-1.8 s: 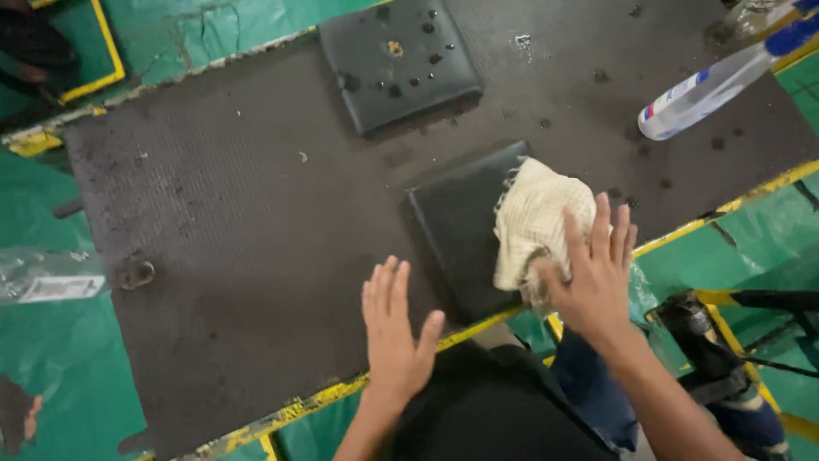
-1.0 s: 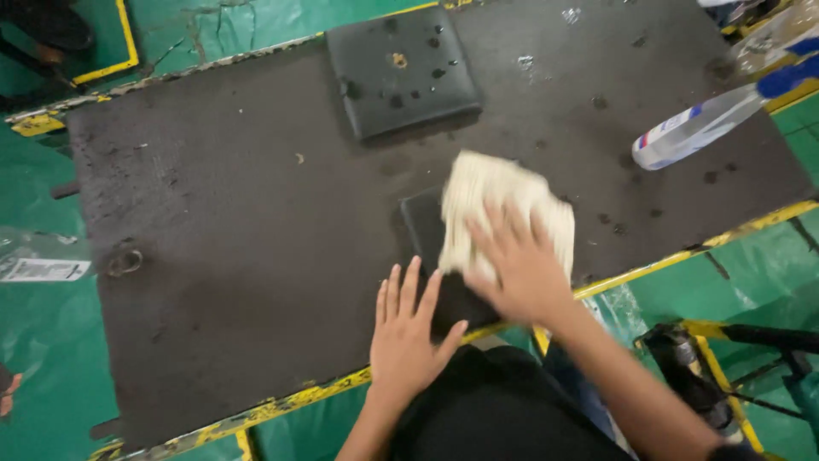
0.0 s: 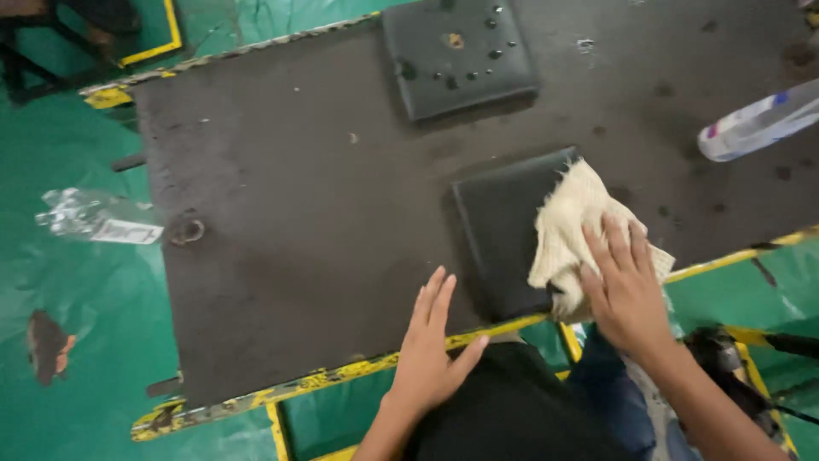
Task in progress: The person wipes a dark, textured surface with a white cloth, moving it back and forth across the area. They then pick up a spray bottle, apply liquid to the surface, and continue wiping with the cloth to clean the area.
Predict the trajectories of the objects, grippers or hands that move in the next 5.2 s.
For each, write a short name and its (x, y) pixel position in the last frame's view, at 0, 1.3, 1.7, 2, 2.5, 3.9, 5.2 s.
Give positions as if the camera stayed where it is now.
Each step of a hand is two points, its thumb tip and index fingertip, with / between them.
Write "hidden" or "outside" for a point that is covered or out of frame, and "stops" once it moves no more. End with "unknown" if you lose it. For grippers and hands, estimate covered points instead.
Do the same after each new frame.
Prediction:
white waffle-weave cloth: (589, 239) (573, 218) (622, 263) (558, 234) (490, 253) (478, 207) (482, 144)
left hand: (482, 341)/(447, 278) (484, 317)/(445, 278) (490, 310)/(452, 278) (487, 315)/(451, 278) (463, 320)/(433, 275) (479, 331)/(439, 280) (464, 331)/(427, 271)
right hand: (583, 271)/(587, 228) (569, 227)/(585, 173) (630, 258)/(635, 236) (562, 260)/(560, 210) (458, 306)/(456, 237) (448, 189)/(448, 180) (447, 182)/(460, 169)

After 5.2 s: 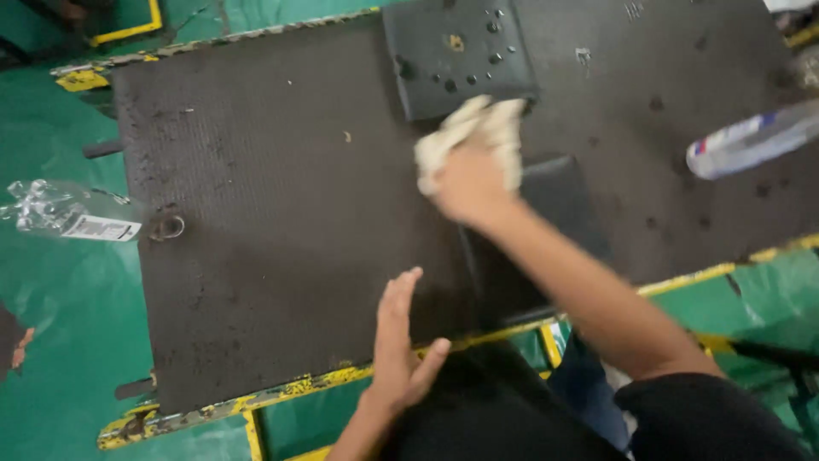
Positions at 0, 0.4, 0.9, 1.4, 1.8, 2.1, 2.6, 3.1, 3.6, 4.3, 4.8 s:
white waffle-weave cloth: (473, 145) (396, 176) (605, 74) (533, 107) (450, 130) (373, 168) (519, 130) (471, 140) (508, 129) (587, 56) (500, 32)
left hand: (445, 338)/(411, 275) (411, 207)/(402, 159) (608, 111)/(616, 65) (578, 140)/(601, 105) (474, 171)/(494, 147) (389, 204)/(370, 154) (512, 147)/(534, 120) (455, 165)/(467, 134) (488, 151)/(519, 122) (548, 76)/(562, 34) (424, 120)/(371, 86)
right hand: (435, 182)/(449, 168) (452, 208)/(435, 164) (581, 255)/(584, 218) (568, 200)/(571, 161) (562, 193)/(565, 160) (564, 184)/(575, 151) (555, 186)/(569, 157) (567, 187)/(572, 162) (568, 191)/(568, 161) (610, 51)/(621, 16) (460, 52)/(469, 3)

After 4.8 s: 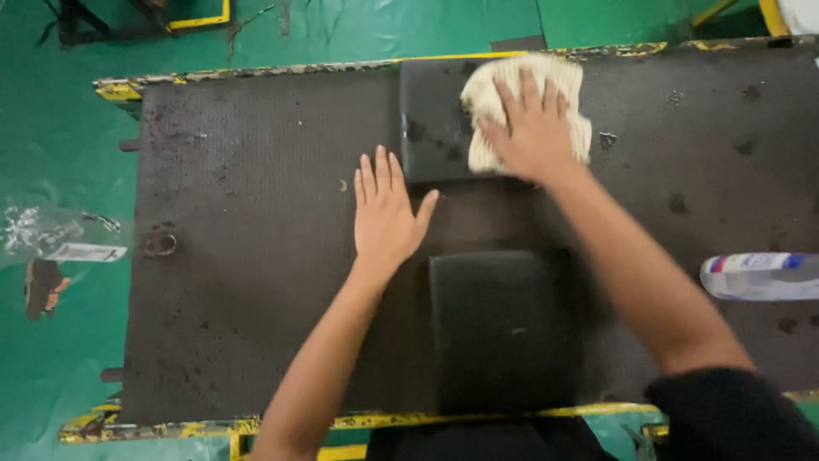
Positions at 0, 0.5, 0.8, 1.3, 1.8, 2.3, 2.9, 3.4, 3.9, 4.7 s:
white waffle-weave cloth: (527, 113) (523, 143) (514, 140) (477, 130) (452, 87) (459, 140) (502, 141) (427, 94) (526, 135) (429, 91)
left hand: (434, 192)/(387, 154) (434, 188)/(392, 150) (436, 188)/(391, 150) (437, 199)/(394, 152) (445, 197)/(400, 155) (448, 205)/(419, 168) (446, 196)/(402, 156) (443, 194)/(397, 153) (441, 193)/(396, 156) (393, 184)/(375, 148)
right hand: (484, 127)/(499, 80) (481, 169)/(495, 116) (470, 160)/(492, 104) (438, 148)/(447, 100) (416, 75)/(431, 46) (424, 176)/(412, 134) (462, 163)/(468, 115) (400, 103)/(402, 67) (520, 137)/(539, 99) (397, 88)/(406, 50)

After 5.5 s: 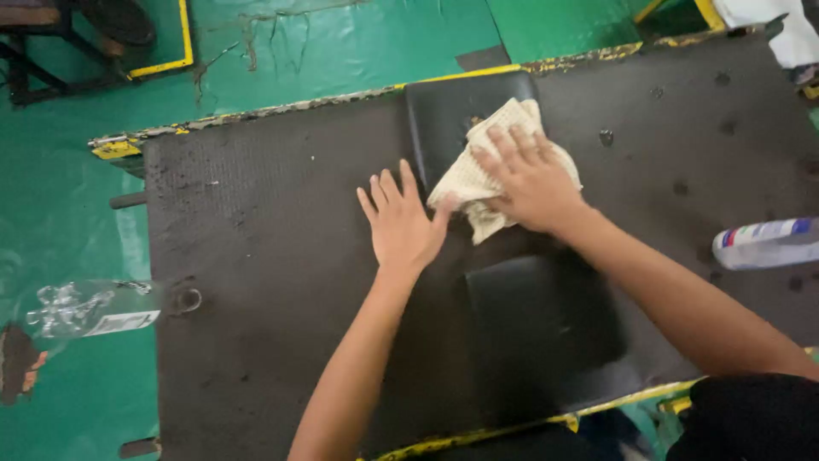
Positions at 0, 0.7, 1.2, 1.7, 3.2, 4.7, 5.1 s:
white waffle-weave cloth: (505, 166) (455, 110) (532, 164) (427, 158) (635, 180) (786, 289) (772, 305)
clear spray bottle with blue nozzle: (778, 243) (778, 243) (778, 243) (778, 243) (778, 243) (644, 254) (753, 276)
left hand: (450, 199)/(398, 162) (443, 192)/(383, 156) (442, 189)/(399, 159) (422, 176)/(379, 142) (533, 160)/(499, 120) (639, 256)/(600, 244) (640, 292)/(575, 263)
right hand: (484, 204)/(477, 149) (433, 100)/(439, 73) (517, 179)/(529, 129) (401, 190)/(384, 152) (621, 217)/(611, 178) (753, 338)/(749, 276) (770, 304)/(795, 255)

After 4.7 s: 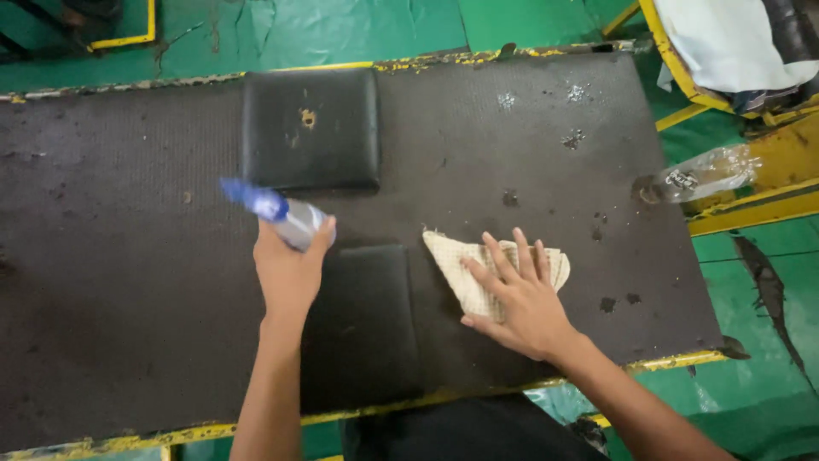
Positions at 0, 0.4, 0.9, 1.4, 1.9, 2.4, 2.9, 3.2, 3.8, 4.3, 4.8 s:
white waffle-weave cloth: (495, 273) (502, 291) (500, 334) (497, 221) (509, 310) (545, 324) (454, 325) (461, 321) (513, 330) (508, 321) (510, 318)
clear spray bottle with blue nozzle: (282, 214) (276, 226) (276, 226) (276, 226) (276, 226) (276, 226) (276, 226) (276, 226) (276, 226) (289, 191) (364, 185)
left hand: (331, 224)/(301, 211) (335, 260)/(249, 222) (461, 338)/(471, 311) (407, 294)/(410, 262) (413, 381)/(423, 355) (418, 404)/(428, 385) (430, 396)/(428, 353) (419, 398)/(423, 372) (480, 405)/(470, 346) (304, 168)/(233, 142) (413, 128)/(400, 135)
right hand: (464, 318)/(465, 258) (500, 290)/(526, 244) (514, 341)/(490, 297) (603, 246)/(562, 221) (570, 340)/(584, 311) (677, 272)/(706, 275) (497, 341)/(502, 309) (520, 351)/(533, 353) (613, 331)/(632, 331) (487, 317)/(492, 283) (498, 303)/(500, 292)

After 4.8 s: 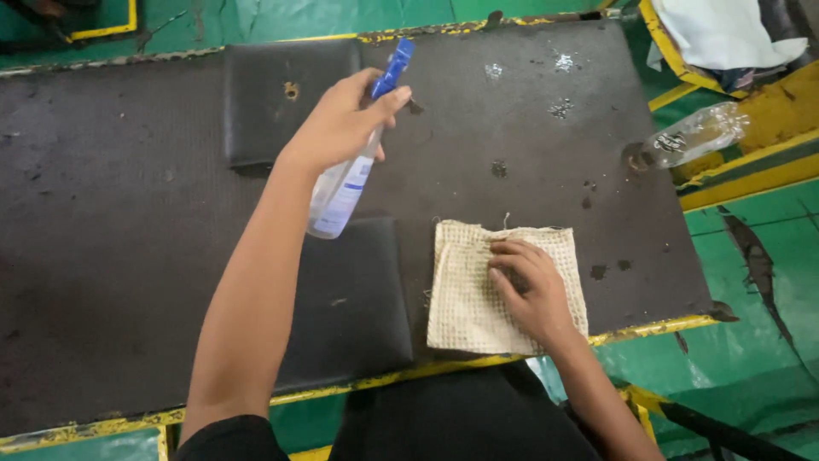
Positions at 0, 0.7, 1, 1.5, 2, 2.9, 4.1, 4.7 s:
white waffle-weave cloth: (505, 288) (571, 288) (727, 299) (698, 296) (548, 258) (440, 190) (475, 297) (459, 276)
clear spray bottle with blue nozzle: (358, 147) (406, 282) (442, 317) (527, 231) (483, 148) (133, 174) (147, 158) (147, 158)
left hand: (408, 89)/(394, 100) (470, 249)/(455, 249) (510, 293)/(487, 301) (600, 196)/(566, 213) (518, 109)/(506, 99) (141, 161)/(54, 144) (432, 250)/(443, 223) (441, 274)/(442, 225)
right hand: (494, 274)/(495, 263) (604, 302)/(611, 284) (774, 314)/(751, 280) (750, 312)/(731, 276) (518, 286)/(524, 240) (430, 199)/(403, 170) (482, 312)/(493, 281) (431, 306)/(451, 238)

